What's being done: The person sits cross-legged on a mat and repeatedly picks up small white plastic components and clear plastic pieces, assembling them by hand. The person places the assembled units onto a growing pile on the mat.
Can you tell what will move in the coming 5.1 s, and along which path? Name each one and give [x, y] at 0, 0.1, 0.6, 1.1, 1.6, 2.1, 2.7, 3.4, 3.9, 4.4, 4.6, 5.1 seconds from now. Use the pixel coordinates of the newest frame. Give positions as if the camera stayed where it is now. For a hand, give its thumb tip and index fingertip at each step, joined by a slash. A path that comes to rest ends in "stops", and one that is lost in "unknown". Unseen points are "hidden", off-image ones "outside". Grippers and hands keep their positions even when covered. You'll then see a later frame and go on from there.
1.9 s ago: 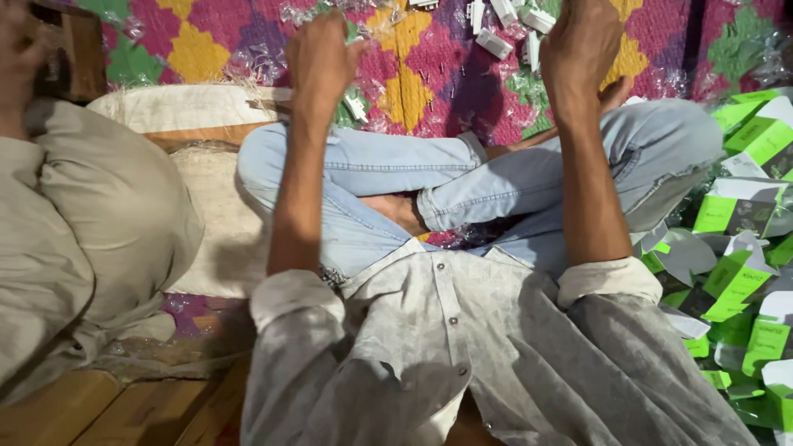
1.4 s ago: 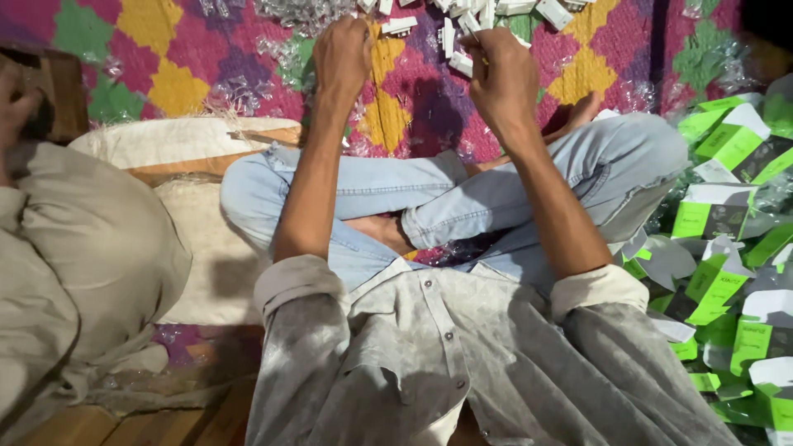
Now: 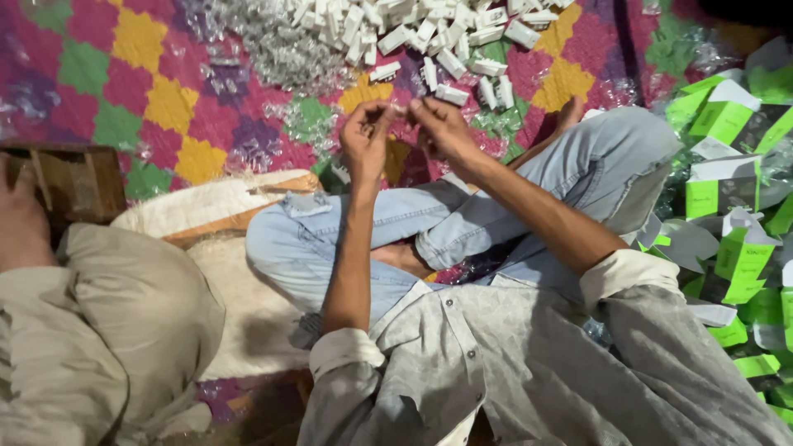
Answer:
left hand: [391, 110]/[390, 105] [385, 106]/[383, 102] [388, 106]/[384, 100] [399, 111]/[396, 103] [389, 108]/[387, 103] [378, 117]/[381, 102] [383, 118]/[388, 107] [382, 102]/[381, 97] [382, 105]/[388, 103] [396, 108]/[392, 97] [372, 103]/[375, 93] [392, 106]/[388, 103]
right hand: [415, 106]/[410, 120] [417, 98]/[407, 107] [409, 118]/[403, 99] [410, 120]/[413, 113] [407, 120]/[415, 113] [401, 120]/[407, 115] [402, 118]/[407, 115] [400, 117]/[404, 109] [401, 116]/[399, 107] [411, 109]/[413, 109] stops

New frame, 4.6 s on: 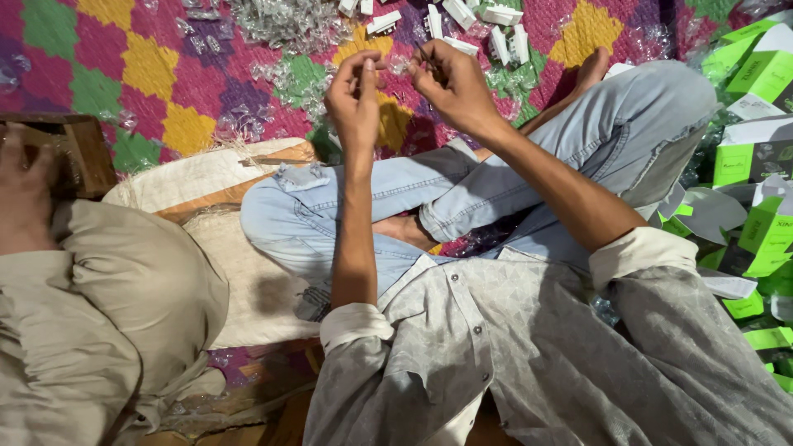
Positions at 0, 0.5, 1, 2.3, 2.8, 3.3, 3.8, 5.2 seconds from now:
small clear plastic piece: [400, 66] [407, 61] [401, 67] [389, 61] [400, 69] [406, 60] [420, 47] [399, 62]
left hand: [371, 64]/[374, 52] [393, 67]/[389, 64] [383, 62]/[386, 54] [386, 66]/[385, 60] [398, 71]/[392, 64] [396, 59]/[392, 54] [407, 54]/[407, 46] [395, 64]/[395, 60]
right hand: [414, 70]/[415, 73] [415, 67]/[416, 68] [409, 74]/[411, 77] [410, 73]/[407, 63] [410, 78]/[412, 67] [412, 70]/[419, 58] [423, 55]/[428, 52] [458, 9]/[460, 3]

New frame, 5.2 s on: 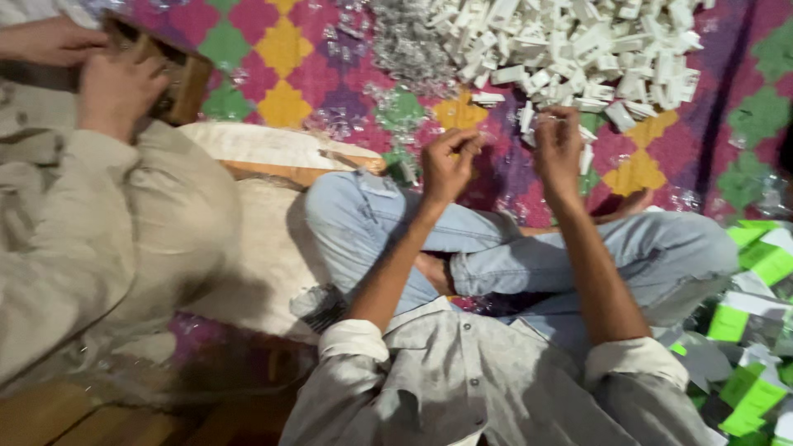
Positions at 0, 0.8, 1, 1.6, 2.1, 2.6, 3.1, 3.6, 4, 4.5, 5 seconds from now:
small yellow-handled screwdriver: hidden [519, 152] [518, 152] [545, 148] [527, 153] [509, 158] [507, 153] [510, 152] [487, 166] [518, 146] [500, 142]
small clear plastic piece: [481, 139] [488, 150] [481, 152] [443, 133] [466, 138] [475, 152] [480, 155] [485, 155] [466, 141] hidden hidden
left hand: [476, 139]/[478, 136] [485, 151]/[483, 149] [478, 146]/[478, 146] [437, 126]/[439, 121] [463, 139]/[465, 131] [472, 148]/[471, 145] [475, 151]/[475, 150] [477, 152]/[478, 150] [463, 142]/[461, 138] [398, 116]/[342, 99] [416, 80]/[407, 73]
right hand: [541, 122]/[542, 118] [494, 149]/[493, 149] [491, 149]/[490, 148] [522, 138]/[518, 143] [561, 122]/[568, 128] [483, 155]/[482, 146] [487, 157]/[487, 154] [491, 156]/[495, 154] [491, 169]/[489, 167] [514, 148]/[509, 141] [502, 148]/[497, 153]

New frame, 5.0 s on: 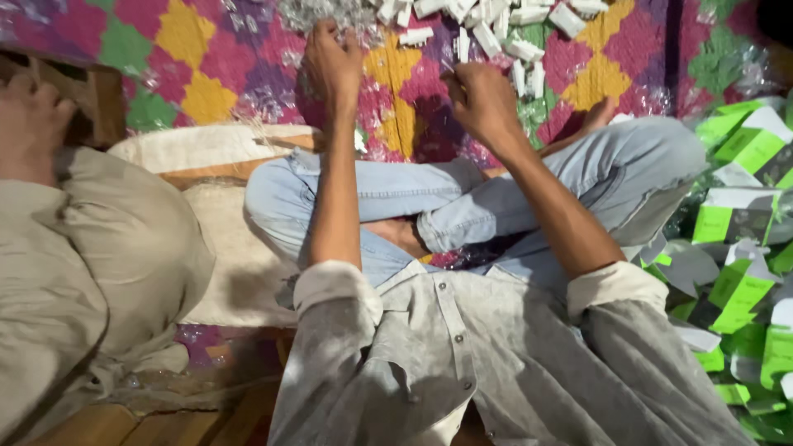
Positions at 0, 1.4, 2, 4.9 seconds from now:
small yellow-handled screwdriver: [452, 77] [468, 80] [431, 97] hidden
left hand: [348, 28]/[337, 22] [434, 90]/[430, 80] [412, 81]/[412, 75] [408, 99]/[402, 109]
right hand: [455, 83]/[452, 90] [441, 83]/[439, 84] [430, 99]/[431, 82] unknown

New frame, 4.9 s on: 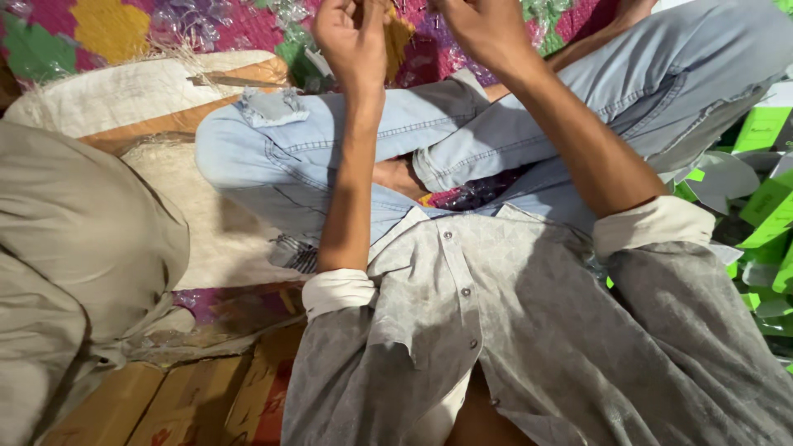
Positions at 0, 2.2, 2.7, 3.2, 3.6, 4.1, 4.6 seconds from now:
left hand: outside/[371, 2] outside outside outside outside outside outside

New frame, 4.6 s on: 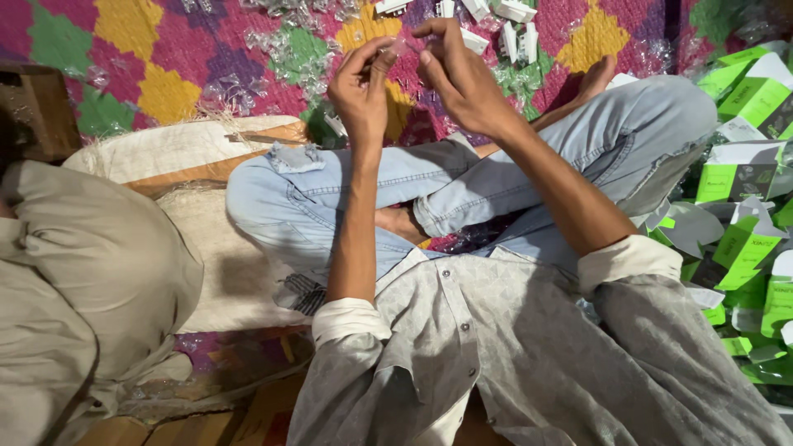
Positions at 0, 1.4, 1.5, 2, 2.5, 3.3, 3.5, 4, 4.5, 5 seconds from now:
small yellow-handled screwdriver: [431, 47] [510, 13] [515, 10] [446, 58] [439, 67] [410, 97] [406, 96] [427, 82] [434, 74] [431, 71]
small clear plastic piece: [403, 45] [373, 54] [378, 47] [403, 53] [398, 65] [397, 81] [391, 81] [391, 74] [402, 80] [366, 63]
left hand: [392, 53]/[386, 38] [369, 58]/[365, 46] [373, 52]/[371, 42] [399, 60]/[396, 54] [390, 59]/[389, 61] [384, 67]/[388, 65] [377, 64]/[381, 66] [388, 59]/[384, 61] [399, 65]/[381, 68] [360, 51]/[352, 56]
right hand: [424, 54]/[421, 33] outside/[504, 19] outside/[494, 12] [408, 63]/[415, 49] [410, 65]/[410, 62] [423, 77]/[412, 75] [416, 81]/[405, 83] [398, 84]/[406, 69] [405, 83]/[411, 81] [425, 81]/[423, 72]

